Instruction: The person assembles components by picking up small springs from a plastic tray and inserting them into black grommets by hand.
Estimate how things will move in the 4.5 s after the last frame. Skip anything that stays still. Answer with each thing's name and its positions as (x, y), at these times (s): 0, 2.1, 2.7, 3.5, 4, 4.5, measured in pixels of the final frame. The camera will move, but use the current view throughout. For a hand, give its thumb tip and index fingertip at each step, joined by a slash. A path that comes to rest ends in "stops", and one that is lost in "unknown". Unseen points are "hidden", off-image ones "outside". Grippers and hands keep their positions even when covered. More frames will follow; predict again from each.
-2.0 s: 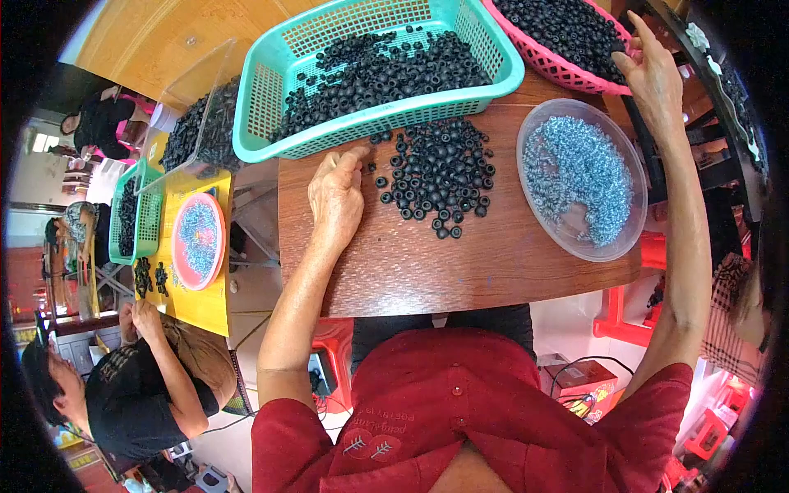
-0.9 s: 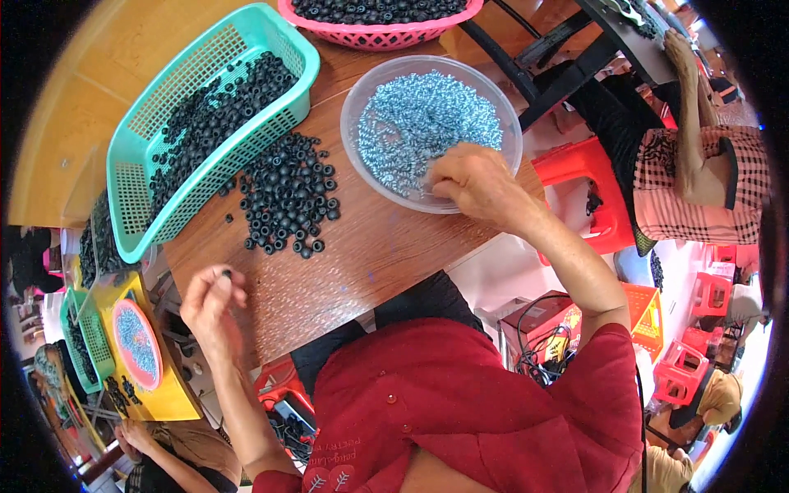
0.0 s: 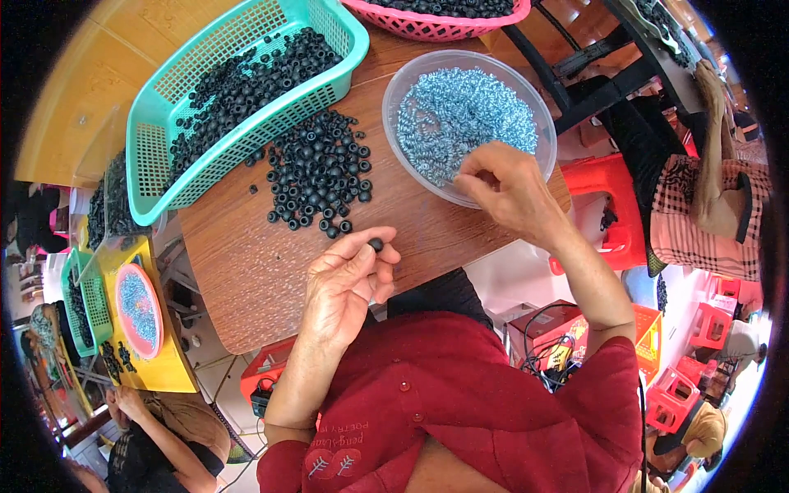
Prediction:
black round grommet: (375, 245) (358, 238) (354, 242) (344, 266) (281, 275) (291, 263)
left hand: (367, 248)/(385, 231) (345, 239)/(360, 227) (352, 249)/(351, 230) (340, 271)/(347, 259) (275, 281)/(286, 273) (284, 271)/(292, 260)
right hand: (466, 185)/(473, 186) (379, 222)/(374, 228) (365, 242)/(364, 240) (342, 260)/(352, 258) (252, 195)/(253, 188) (280, 227)/(278, 220)

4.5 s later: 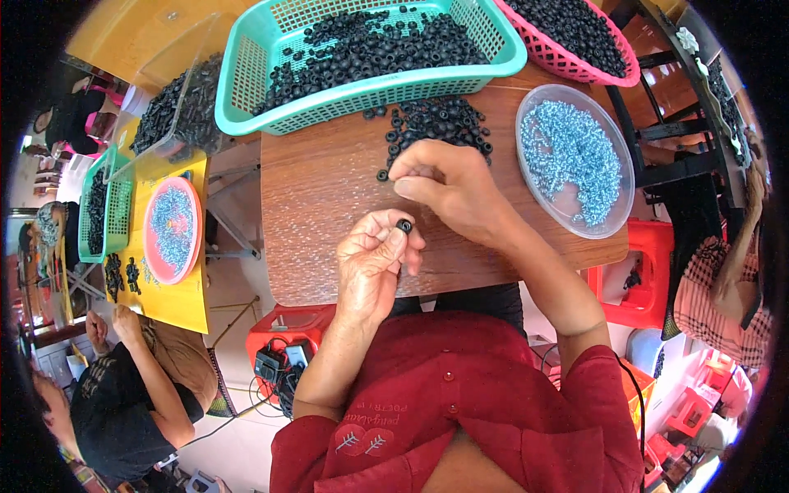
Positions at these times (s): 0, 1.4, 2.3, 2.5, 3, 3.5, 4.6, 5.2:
black round grommet: (404, 226) (448, 232) (457, 235) (456, 234) (459, 235) (463, 239) (474, 244) (478, 239)
small black plug: hidden hidden (481, 228) (479, 228) (469, 238) (468, 238) hidden hidden
left hand: (396, 232)/(403, 223) (439, 237)/(446, 223) (450, 237)/(457, 227) (449, 239)/(455, 229) (454, 240)/(456, 227) (455, 246)/(455, 228) (460, 237)/(462, 232) (459, 240)/(470, 248)
right hand: (403, 187)/(403, 180) (469, 247)/(475, 223) (483, 239)/(478, 220) (482, 241)/(480, 220) (475, 248)/(473, 229) (478, 242)/(474, 227) (479, 261)/(486, 231) (477, 252)/(491, 226)

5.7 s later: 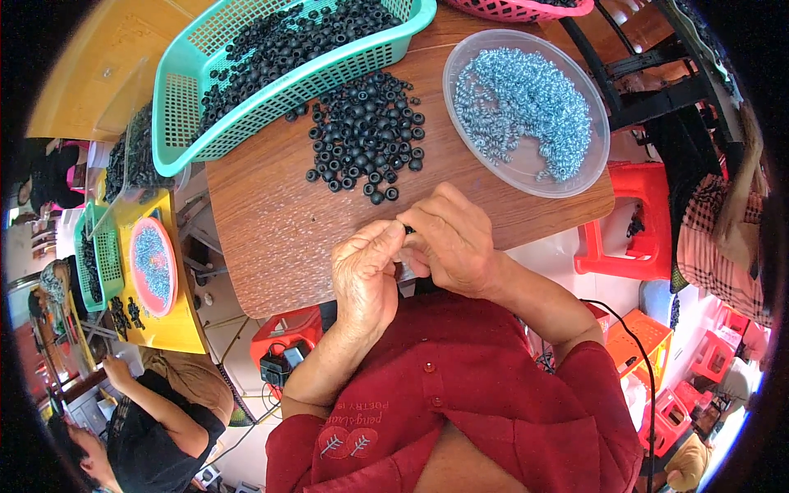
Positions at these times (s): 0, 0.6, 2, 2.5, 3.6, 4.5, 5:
black round grommet: (376, 197) (376, 197) (400, 223) (417, 215) (448, 223) (437, 235) (438, 235)
left hand: (390, 229)/(404, 230) (379, 219)/(375, 197) (381, 221)/(398, 210) (416, 231)/(407, 207) (443, 233)/(433, 216) (439, 249)/(429, 233) (440, 249)/(430, 234)
right hand: (412, 240)/(407, 217) (510, 56)/(515, 37) (419, 233)/(417, 217) (429, 220)/(426, 209) (462, 235)/(456, 236) (502, 161)/(501, 158) (491, 160)/(487, 152)

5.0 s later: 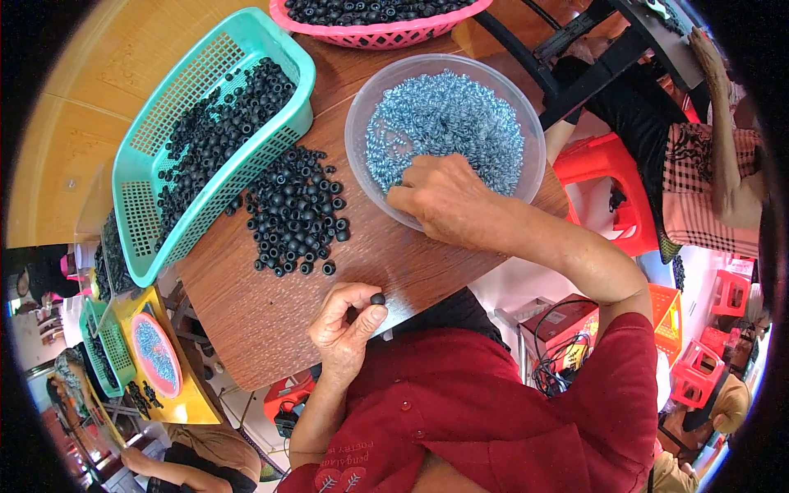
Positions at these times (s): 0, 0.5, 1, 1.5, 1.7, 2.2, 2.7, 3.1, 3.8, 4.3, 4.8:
black round grommet: (377, 298) (378, 299) (379, 298) (379, 298) (379, 299) (376, 293) (372, 288) (357, 288) (330, 287) (320, 295) (314, 318)
small metal spring: hidden hidden hidden hidden hidden (416, 242) (380, 285) hidden hidden hidden hidden
left hand: (384, 310)/(373, 297) (385, 310)/(373, 297) (387, 310)/(375, 297) (386, 308)/(374, 295) (385, 309)/(374, 295) (382, 305)/(373, 289) (372, 299)/(366, 278) (357, 300)/(353, 278) (323, 294)/(334, 274) (314, 301)/(322, 283) (309, 319)/(318, 305)
right hand: (416, 207)/(410, 201) (426, 206)/(424, 204) (413, 202)/(410, 201) (404, 206)/(418, 216) (407, 211)/(422, 218) (422, 240)/(431, 250) (386, 289)/(394, 300) (369, 288)/(378, 301) (335, 287)/(348, 283) (334, 301)/(322, 294) (351, 327)/(308, 317)

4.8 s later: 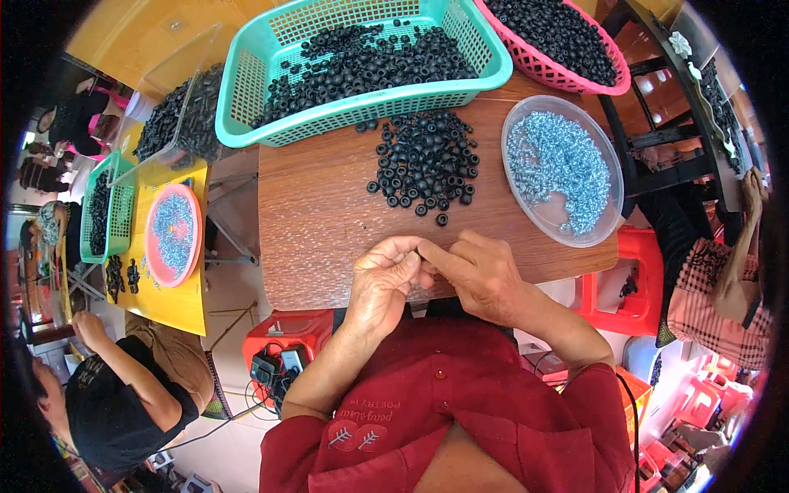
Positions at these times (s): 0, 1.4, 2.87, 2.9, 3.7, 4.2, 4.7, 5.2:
black round grommet: (420, 254) (427, 239) (416, 235) (419, 235) (430, 238) (437, 241) (445, 242) (453, 247)
small black plug: hidden hidden (442, 235) (441, 235) (456, 236) (452, 239) (454, 242) (462, 247)
left hand: (413, 254)/(424, 244) (426, 243)/(430, 234) (414, 239)/(416, 227) (416, 240)/(418, 227) (426, 242)/(431, 231) (431, 245)/(437, 233) (439, 248)/(442, 232) (447, 254)/(448, 238)
right hand: (450, 276)/(428, 247) (447, 227)/(446, 216) (447, 243)/(448, 228) (446, 244)/(447, 230) (453, 245)/(458, 231) (457, 248)/(455, 231) (460, 248)/(463, 237) (467, 256)/(468, 244)

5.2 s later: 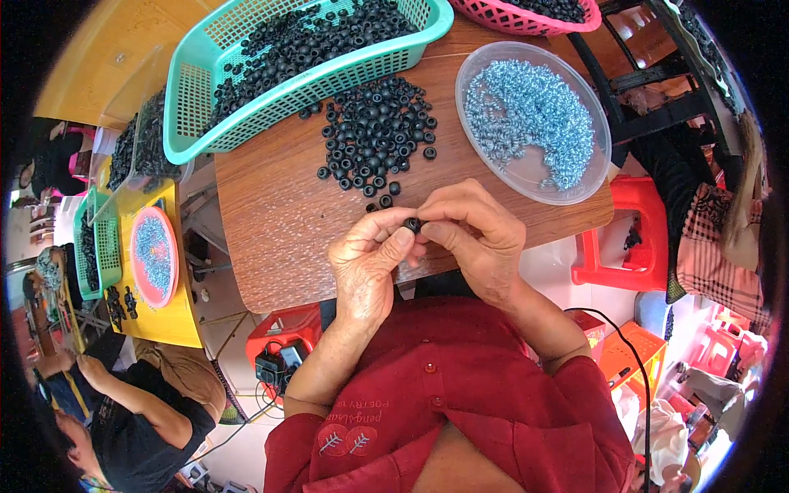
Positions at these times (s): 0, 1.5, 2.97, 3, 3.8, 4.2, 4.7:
black round grommet: (412, 224) (432, 230) (431, 231) (431, 233) (441, 192) hidden hidden
left hand: (407, 233)/(408, 214) (424, 231)/(431, 221) (421, 228)/(437, 231) (419, 227)/(436, 232) (398, 240)/(417, 228) (348, 215)/(340, 200) (380, 222)/(369, 208)
right hand: (429, 232)/(426, 218) (443, 231)/(441, 222) (431, 246)/(431, 220) (432, 247)/(430, 220) (444, 204)/(448, 177) outside (518, 135)/(519, 115)

